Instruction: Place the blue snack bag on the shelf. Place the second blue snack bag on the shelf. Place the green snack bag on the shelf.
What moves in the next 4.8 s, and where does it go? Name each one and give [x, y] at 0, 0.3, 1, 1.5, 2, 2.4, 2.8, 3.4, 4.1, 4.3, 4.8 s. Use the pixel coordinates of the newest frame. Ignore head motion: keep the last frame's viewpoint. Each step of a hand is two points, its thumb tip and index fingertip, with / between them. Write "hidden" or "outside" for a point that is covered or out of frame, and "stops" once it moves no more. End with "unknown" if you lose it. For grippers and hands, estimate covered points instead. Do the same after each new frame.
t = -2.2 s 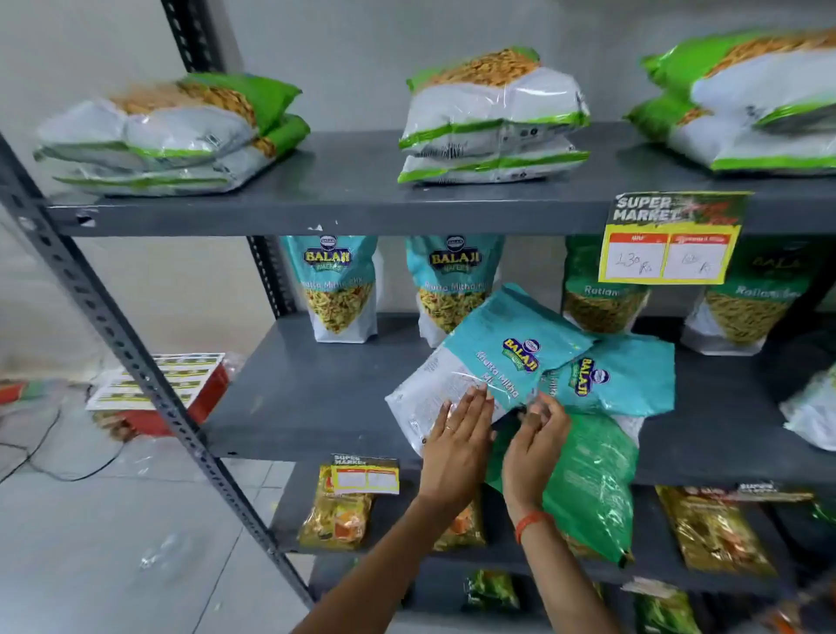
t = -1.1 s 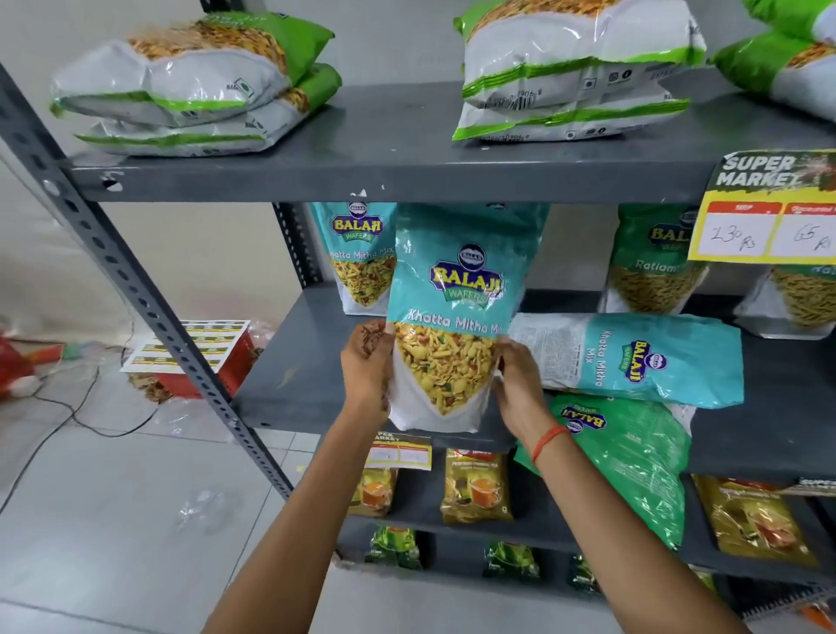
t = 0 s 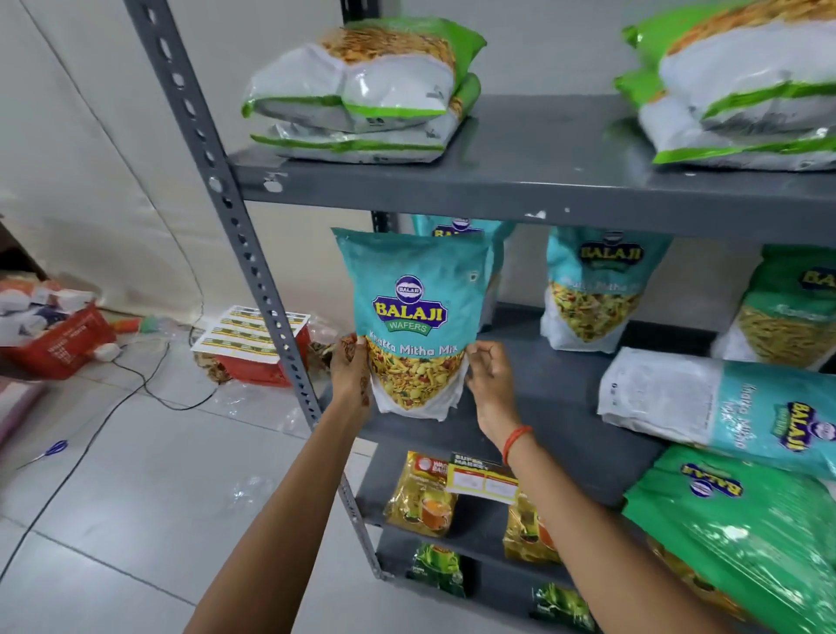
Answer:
blue Balaji snack bag: [414, 327] [398, 318] [383, 322] stops
blue Balaji snack bag: [738, 408] [738, 408] [738, 408] [705, 394] [605, 344] [612, 373] [563, 342] [552, 346] stops
green Balaji snack bag: [745, 523] [745, 523] [745, 523] [745, 523] [745, 523] [745, 523] [745, 523] [745, 523] [777, 506] [810, 505] outside
left hand: [364, 341]/[364, 334] [349, 329]/[349, 326] [624, 431]/[607, 386] [694, 427]/[703, 398] [578, 340]/[579, 348] [567, 359]/[572, 367] [514, 342]/[517, 347] [600, 371]/[588, 323] [695, 440]/[695, 430] [713, 448]/[718, 437] [812, 396]/[816, 400]
right hand: [470, 350]/[467, 352] [451, 341]/[446, 344] [691, 449]/[689, 425] [789, 463]/[798, 439] [694, 369]/[691, 369] [718, 396]/[717, 395] [640, 368]/[641, 371] [670, 368]/[662, 352] outside outside outside

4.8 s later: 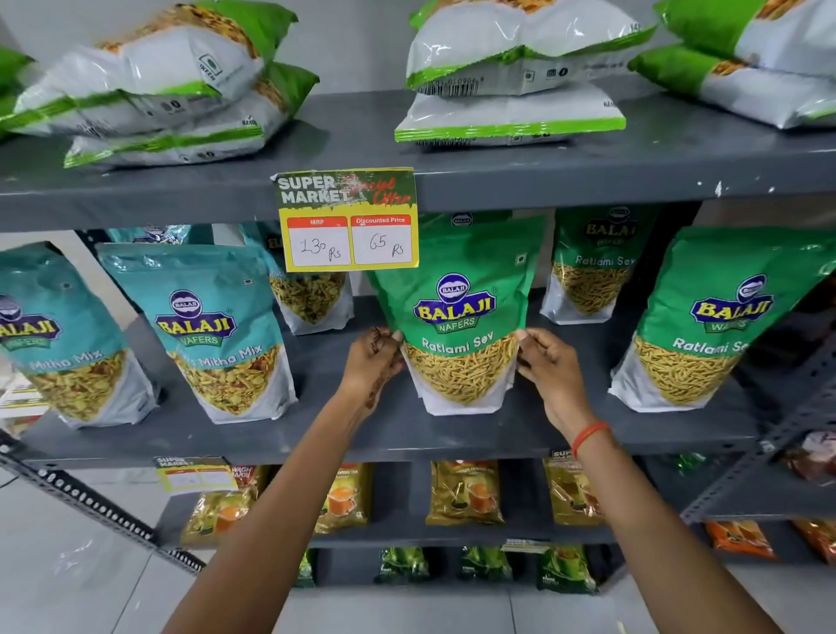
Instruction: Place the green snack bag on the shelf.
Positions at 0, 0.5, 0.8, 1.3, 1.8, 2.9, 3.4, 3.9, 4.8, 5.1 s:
green Balaji snack bag: [456, 318] [465, 345] [439, 325] [434, 330] [445, 328] [445, 328] [445, 328] [445, 328] [470, 334] [472, 333]
green Balaji snack bag: [712, 322] [712, 322] [712, 322] [712, 322] [712, 322] [633, 331] [631, 328] [665, 350] stops
left hand: [402, 334]/[404, 337] [394, 359]/[401, 364] [376, 338]/[381, 344] [395, 348]/[373, 327] [581, 349]/[560, 301] [626, 408]/[596, 373] [635, 401]/[586, 361] [485, 340]/[426, 305] [448, 417]/[426, 390] [453, 417]/[427, 388]
right hand: [518, 335]/[507, 338] [536, 356]/[526, 367] [502, 341]/[491, 348] [493, 339]/[491, 333] [617, 325]/[632, 296] [665, 395]/[678, 366] [682, 379]/[707, 358] [526, 327]/[557, 295] [476, 411]/[490, 376] [478, 413]/[491, 375]

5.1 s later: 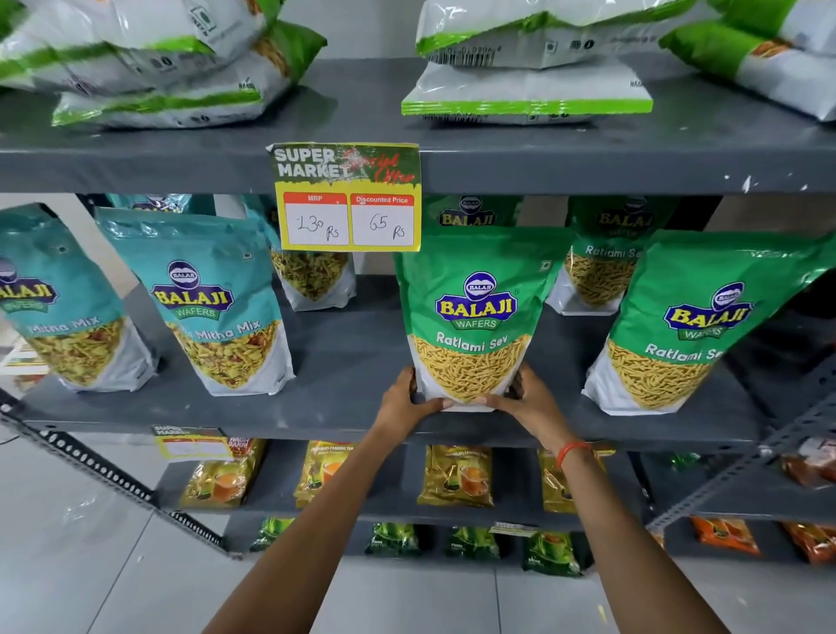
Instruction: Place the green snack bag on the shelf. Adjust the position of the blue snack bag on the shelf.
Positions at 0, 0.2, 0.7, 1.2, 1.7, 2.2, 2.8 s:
blue Balaji snack bag: [52, 307] [52, 307] [52, 307] [52, 307] [52, 307] [52, 307] [85, 299]
blue Balaji snack bag: [206, 305] [206, 305] [206, 305] [244, 301] [285, 311] [253, 311] [253, 311]
green Balaji snack bag: [474, 319] [473, 317] [503, 322] stops
left hand: [450, 403]/[425, 372] [447, 392]/[411, 354] [234, 344]/[169, 306] [222, 385]/[215, 361] [254, 395]/[250, 376] [204, 368]/[166, 326] [86, 379]/[49, 343]
right hand: [474, 401]/[490, 363] [489, 369]/[533, 340] [281, 330]/[315, 302] [241, 383]/[278, 347] [277, 392]/[311, 358] [233, 350]/[299, 318] [101, 380]/[143, 340]

